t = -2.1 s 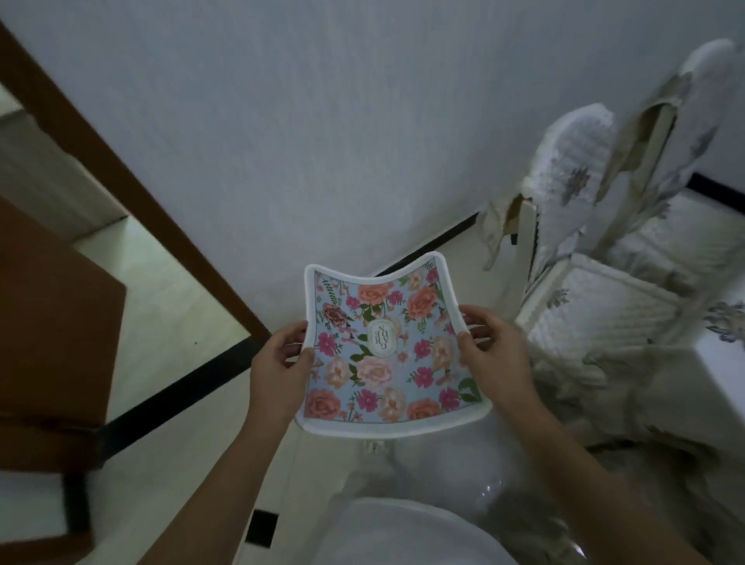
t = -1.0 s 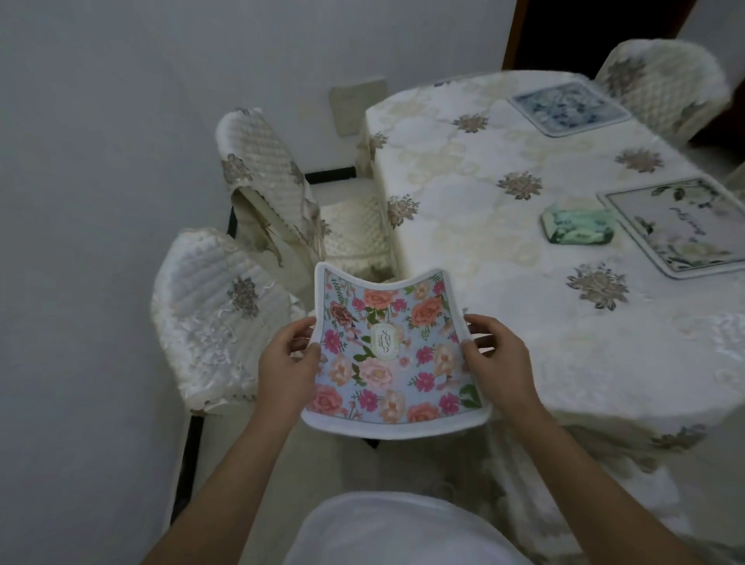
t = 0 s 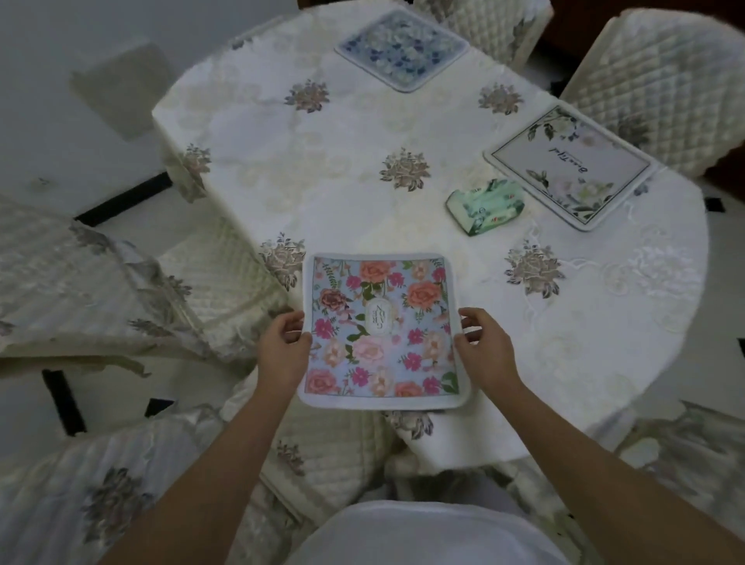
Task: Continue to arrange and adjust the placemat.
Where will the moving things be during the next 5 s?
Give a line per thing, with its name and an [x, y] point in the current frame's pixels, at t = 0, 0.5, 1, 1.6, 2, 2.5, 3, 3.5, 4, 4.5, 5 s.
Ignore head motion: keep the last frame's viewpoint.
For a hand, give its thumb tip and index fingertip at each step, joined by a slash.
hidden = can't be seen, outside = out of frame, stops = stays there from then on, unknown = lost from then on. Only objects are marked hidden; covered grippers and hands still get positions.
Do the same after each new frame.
pink and blue floral placemat: [381, 325] [382, 319] [386, 315] [383, 341] [377, 325] [397, 316] [418, 316] [436, 313] stops
left hand: [306, 332]/[301, 315] [317, 351]/[305, 340] [339, 286]/[324, 264] [315, 308]/[309, 306] [302, 334]/[302, 338] [334, 351]/[325, 345] [378, 377]/[364, 357] [398, 375]/[378, 352] [389, 320]/[370, 308] [397, 296]/[381, 281] [407, 284]/[387, 271]
right hand: [459, 333]/[461, 312] [463, 310]/[453, 287] [468, 302]/[470, 283] [466, 340]/[501, 307] [455, 338]/[464, 316] [475, 300]/[470, 272] [499, 299]/[492, 276] [518, 301]/[511, 280] [470, 292]/[462, 274] [416, 280]/[403, 256] [414, 278]/[400, 260]

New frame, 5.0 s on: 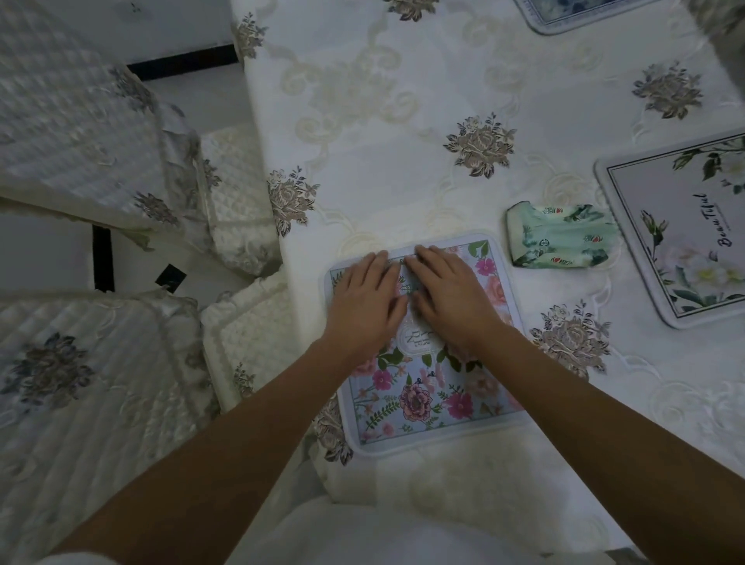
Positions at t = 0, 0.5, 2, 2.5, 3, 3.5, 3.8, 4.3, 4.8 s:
left hand: [402, 294]/[391, 266] [373, 295]/[365, 271] [367, 421]/[351, 385] [396, 479]/[385, 436] [385, 489]/[375, 447] [420, 485]/[410, 444] [375, 467]/[368, 423] [361, 342]/[348, 314] [370, 302]/[361, 275]
right hand: [414, 290]/[412, 259] [421, 286]/[415, 257] [498, 389]/[508, 350] [473, 462]/[470, 419] [493, 476]/[489, 428] [459, 477]/[455, 432] [512, 449]/[514, 402] [483, 325]/[499, 289] [423, 279]/[427, 250]

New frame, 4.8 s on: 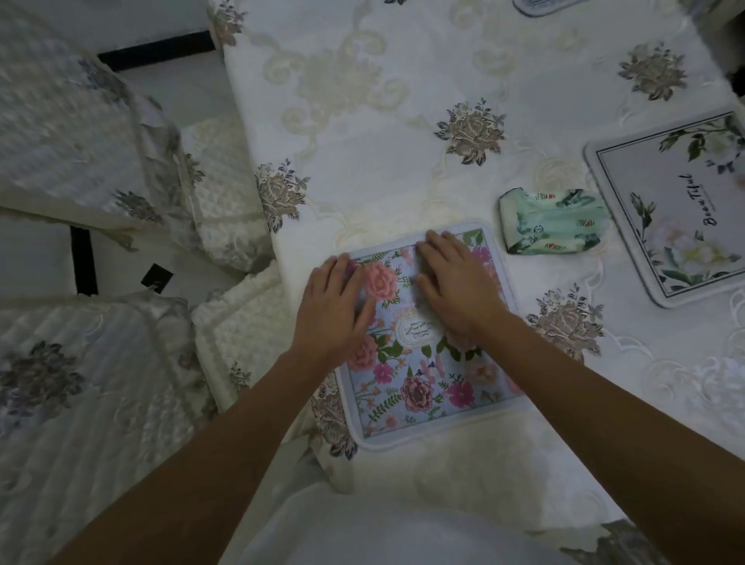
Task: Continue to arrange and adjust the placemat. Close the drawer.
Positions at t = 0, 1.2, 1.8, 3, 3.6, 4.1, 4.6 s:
left hand: [368, 296]/[357, 269] [376, 414]/[358, 375] [399, 433]/[376, 394] outside outside outside outside
right hand: [420, 271]/[423, 241] [503, 393]/[513, 353] [526, 444]/[536, 407] outside outside outside outside

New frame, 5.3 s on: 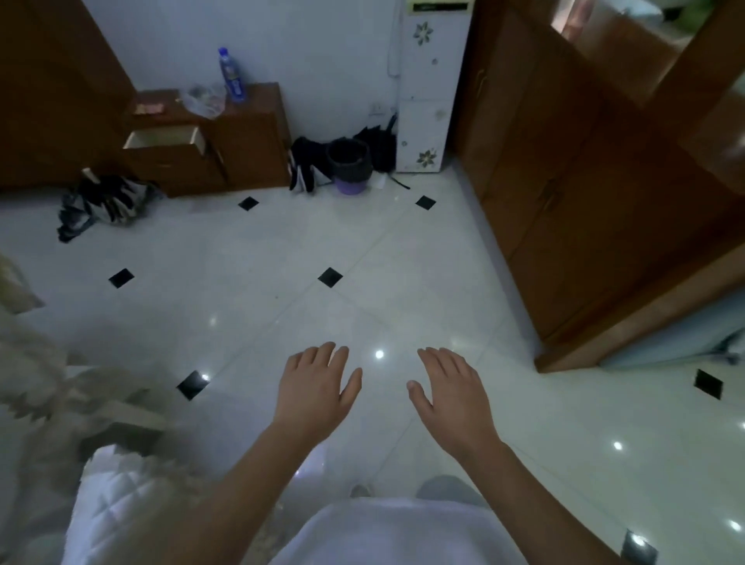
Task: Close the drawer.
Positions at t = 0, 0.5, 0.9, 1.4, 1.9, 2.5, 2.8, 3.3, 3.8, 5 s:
left hand: [354, 372]/[339, 359] [332, 250]/[318, 250] [253, 218]/[240, 225] [218, 154]/[210, 160] [179, 116]/[171, 126] [112, 94]/[106, 103] [109, 81]/[105, 89] [100, 77]/[97, 86] [78, 83]/[79, 92] [129, 156]/[130, 151]
right hand: [414, 380]/[422, 354] [375, 240]/[378, 229] [282, 196]/[281, 188] [247, 150]/[253, 148] [196, 105]/[200, 107] [137, 88]/[144, 92] [137, 81]/[148, 88] [127, 77]/[133, 80] [99, 78]/[114, 85] [158, 168]/[160, 165]

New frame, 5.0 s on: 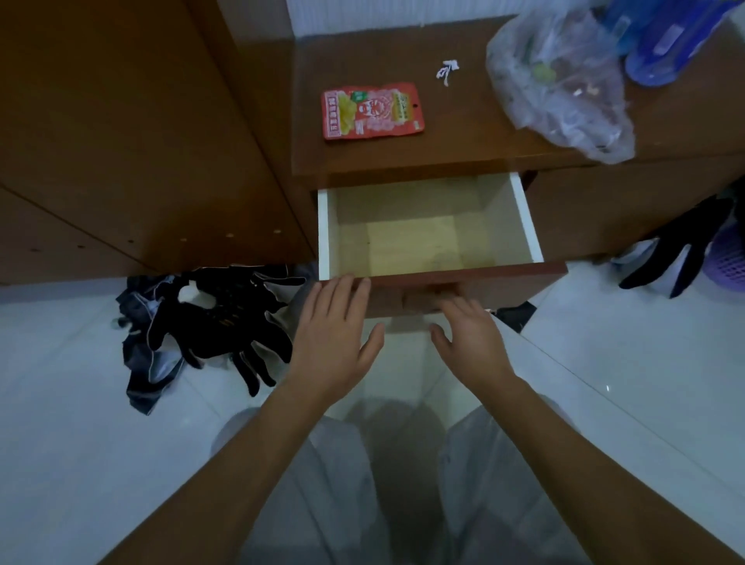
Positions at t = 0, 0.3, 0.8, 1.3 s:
wooden drawer with white interior: [428, 239] [427, 239] [418, 212] [410, 204]
left hand: [378, 321]/[361, 284] [383, 313]/[364, 279] [377, 259]/[361, 225] [347, 241]/[333, 220]
right hand: [436, 327]/[436, 311] [434, 306]/[431, 303] [423, 256]/[420, 256] [418, 220]/[415, 221]

